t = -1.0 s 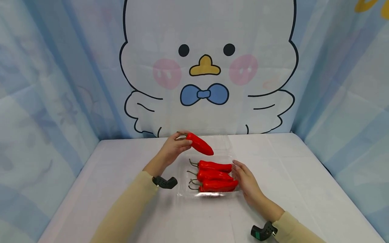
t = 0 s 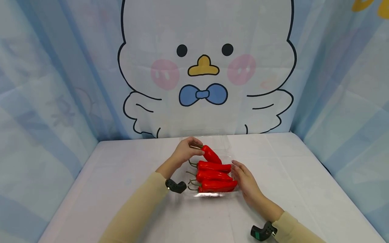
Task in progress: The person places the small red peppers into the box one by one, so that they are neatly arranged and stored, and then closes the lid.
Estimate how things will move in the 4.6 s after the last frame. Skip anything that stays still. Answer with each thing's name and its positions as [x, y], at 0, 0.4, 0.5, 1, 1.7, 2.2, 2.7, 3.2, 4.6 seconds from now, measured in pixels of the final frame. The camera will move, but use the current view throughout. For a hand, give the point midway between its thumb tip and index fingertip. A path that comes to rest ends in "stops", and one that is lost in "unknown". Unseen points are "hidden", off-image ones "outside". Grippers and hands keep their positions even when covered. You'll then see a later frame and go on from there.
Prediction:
left hand: [204, 148] [203, 154] [203, 154] [200, 154] [181, 148] [182, 151] [182, 150] [182, 152] [179, 179]
right hand: [234, 164] [234, 164] [234, 164] [235, 164] [236, 157] [230, 149] [230, 149] [231, 149] [241, 180]

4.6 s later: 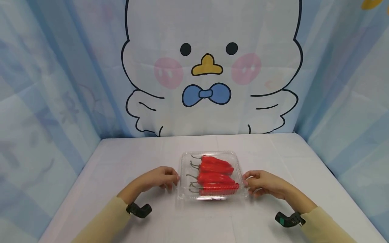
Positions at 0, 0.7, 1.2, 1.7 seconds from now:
small red pepper: [215, 161] [213, 157] [210, 145] hidden
clear plastic box with hinged lid: [211, 176] [210, 171] [206, 156] hidden
left hand: [181, 178] [181, 189] [180, 172] unknown
right hand: [243, 180] [241, 190] [233, 170] unknown

